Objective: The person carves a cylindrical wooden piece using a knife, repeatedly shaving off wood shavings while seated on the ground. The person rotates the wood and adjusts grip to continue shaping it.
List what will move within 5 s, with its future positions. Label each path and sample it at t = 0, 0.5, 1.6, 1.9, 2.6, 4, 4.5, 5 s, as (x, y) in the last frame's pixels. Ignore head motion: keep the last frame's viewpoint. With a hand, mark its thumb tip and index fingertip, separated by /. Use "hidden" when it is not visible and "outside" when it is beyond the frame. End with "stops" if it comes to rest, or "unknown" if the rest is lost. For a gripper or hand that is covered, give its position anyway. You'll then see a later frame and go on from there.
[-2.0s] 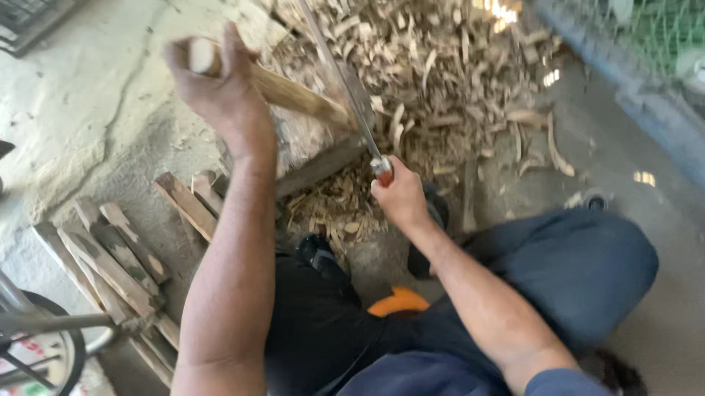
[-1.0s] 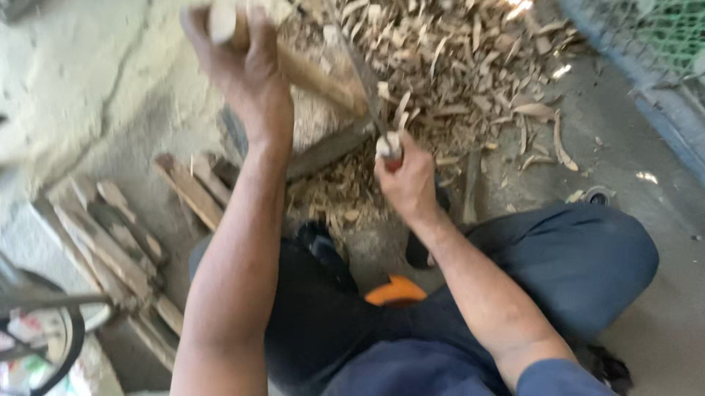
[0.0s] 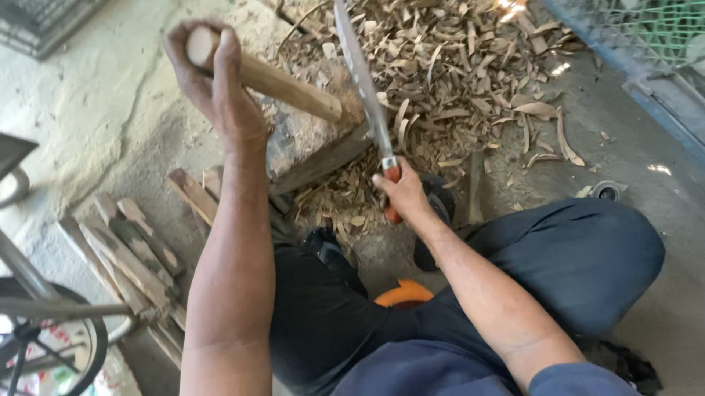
cylindrical wooden stick: (271, 81) (276, 91) (285, 89) (293, 91) (294, 83) (299, 73) (295, 73) (289, 75)
long knife with reddish-brown handle: (369, 101) (346, 88) (330, 98) (347, 106) (343, 92) (388, 76) (389, 68) (393, 68)
left hand: (225, 37)/(201, 27) (240, 44)/(222, 43) (254, 47)/(241, 47) (259, 45)/(244, 48) (266, 31)/(249, 23) (272, 28)/(238, 9) (262, 36)/(234, 10) (261, 40)/(244, 28)
right hand: (377, 179)/(385, 171) (367, 171)/(380, 162) (371, 173)/(374, 160) (377, 173)/(386, 171) (376, 170)/(378, 157) (389, 154)/(405, 161) (389, 152)/(398, 148) (387, 153)/(395, 150)

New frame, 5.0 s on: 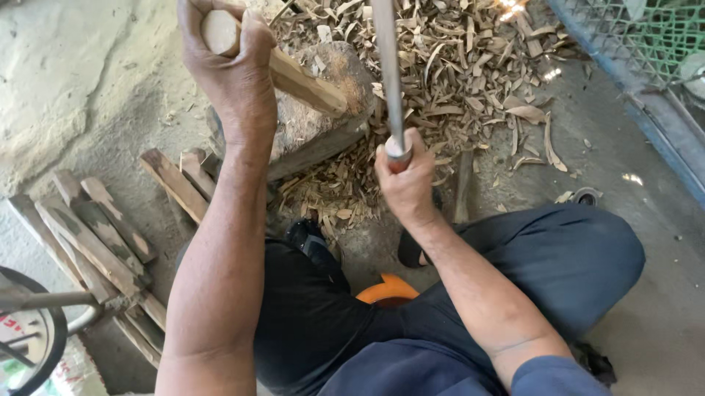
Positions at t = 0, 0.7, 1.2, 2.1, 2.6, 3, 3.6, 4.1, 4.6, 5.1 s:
cylindrical wooden stick: (284, 73) (288, 76) (281, 67) (282, 69) (288, 65) stops
long knife with reddish-brown handle: (390, 70) (354, 87) (346, 88) (328, 76) (365, 62) (340, 69) (340, 84) (335, 80) (338, 78) (347, 78)
left hand: (256, 34)/(238, 19) (262, 21)/outside (252, 23)/(219, 4) (248, 8)/(238, 10) (260, 7)/outside (258, 14)/(246, 17) (267, 14)/(256, 19) (276, 7)/(261, 8) (278, 5)/(260, 0) (263, 13)/(243, 10)
right hand: (378, 156)/(385, 154) (370, 174)/(376, 166) (366, 176)/(374, 161) (360, 169)/(367, 155) (374, 153)/(383, 144) (361, 163)/(370, 153) (365, 155)/(373, 155) (363, 163)/(365, 148) (362, 161)/(366, 148) (366, 164)/(374, 153)

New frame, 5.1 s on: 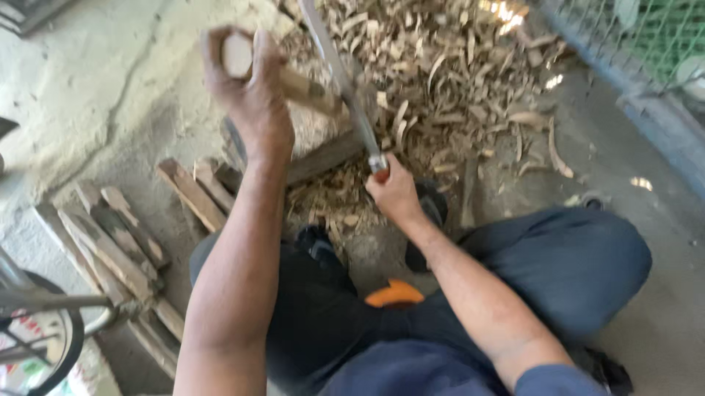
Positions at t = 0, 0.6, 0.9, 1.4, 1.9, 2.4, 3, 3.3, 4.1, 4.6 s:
cylindrical wooden stick: (292, 85) (317, 95) (317, 93) (308, 94) (313, 91) (315, 101) (307, 96) (306, 98) (303, 97) (298, 101)
long knife with reddish-brown handle: (348, 95) (406, 81) (355, 100) (351, 106) (386, 97) (374, 85) (390, 92) (367, 103) (359, 101) (334, 111)
left hand: (265, 39)/(246, 37) (299, 43)/(282, 52) (295, 35)/(278, 46) (288, 51)/(256, 32) (293, 42)/(264, 25) (299, 48)/(281, 47) (290, 54)/(273, 52) (286, 54)/(266, 53) (278, 49)/(254, 43) (271, 61)/(253, 57)
right hand: (368, 177)/(376, 166) (383, 163)/(395, 165) (372, 180)/(377, 171) (370, 179)/(377, 169) (383, 173)/(394, 176) (389, 174)/(395, 157) (387, 170)/(392, 170) (381, 176)/(386, 172) (378, 182)/(387, 175) (368, 188)/(373, 181)

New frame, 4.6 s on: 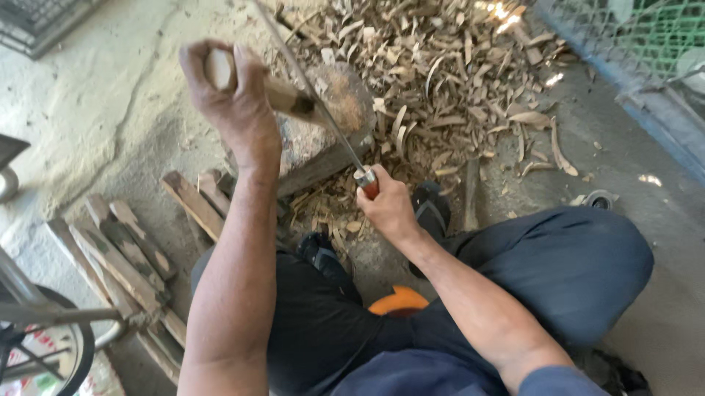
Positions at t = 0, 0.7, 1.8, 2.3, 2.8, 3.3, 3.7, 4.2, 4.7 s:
cylindrical wooden stick: (280, 96) (299, 101) (304, 107) (303, 105) (305, 104) (298, 94) (294, 96) (292, 101) (274, 97)
long knife with reddish-brown handle: (322, 108) (361, 92) (342, 101) (350, 111) (357, 110) (349, 105) (366, 100) (358, 103) (347, 107)
left hand: (249, 55)/(230, 51) (268, 59)/(251, 59) (274, 62)/(258, 58) (275, 52)/(257, 48) (287, 60)/(257, 41) (277, 48)/(238, 9) (272, 49)/(238, 27) (263, 53)/(245, 50) (245, 56)/(218, 54)
right hand: (361, 186)/(365, 178) (371, 175)/(379, 171) (373, 182)/(375, 171) (373, 183)/(380, 177) (364, 185)/(371, 184) (373, 180)/(375, 171) (379, 174)/(386, 169) (379, 175)/(384, 174) (368, 185)/(380, 180)

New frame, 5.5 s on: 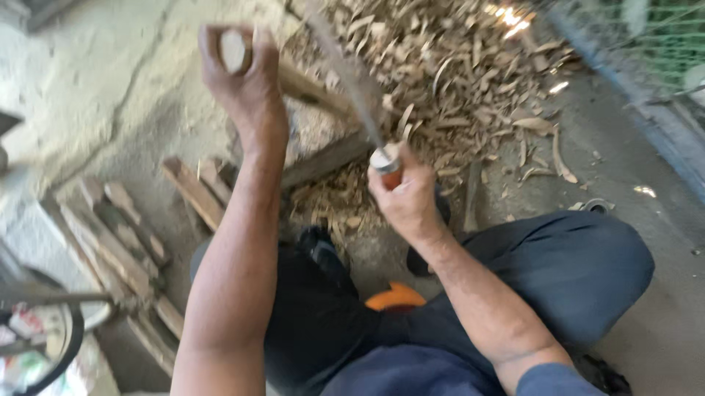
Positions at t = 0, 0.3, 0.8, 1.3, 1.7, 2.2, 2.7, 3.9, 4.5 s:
long knife with reddish-brown handle: (349, 84) (330, 94) (340, 99) (349, 95) stops
left hand: (264, 35)/(249, 37) (268, 40)/(253, 40) (267, 37)/(255, 35) (276, 27)/(264, 25) (285, 36)/(263, 18) (284, 30)/(272, 26) (287, 27)/(266, 14) (268, 19)/(250, 20) (257, 29)/(244, 31)

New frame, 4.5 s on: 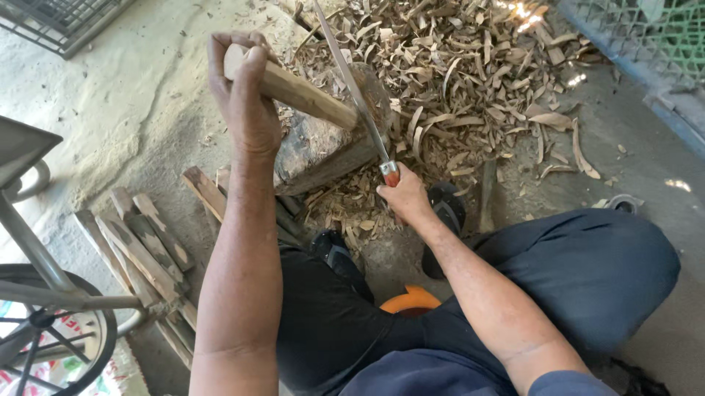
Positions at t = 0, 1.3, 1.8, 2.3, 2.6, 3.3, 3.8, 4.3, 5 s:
cylindrical wooden stick: (291, 90) (298, 86) (305, 87) (312, 89) (307, 89) stops
long knife with reddish-brown handle: (359, 101) (350, 102) (354, 96) (357, 97) (362, 101) (375, 92) (353, 102) (354, 110) (357, 101)
left hand: (263, 53)/(252, 55) (256, 35)/(255, 45) (268, 43)/(264, 54) (279, 39)/(273, 34) (285, 37)/(276, 28) (267, 59)/(268, 51) (264, 52)/(255, 53) (270, 52)/(249, 44) (270, 50)/(261, 52)
right hand: (380, 189)/(389, 176) (384, 176)/(389, 165) (387, 177)/(393, 167) (388, 176)/(393, 168) (385, 177)/(389, 167) (391, 167)/(397, 162) (376, 177)/(385, 170) (378, 186)/(385, 177) (379, 174)/(386, 164)

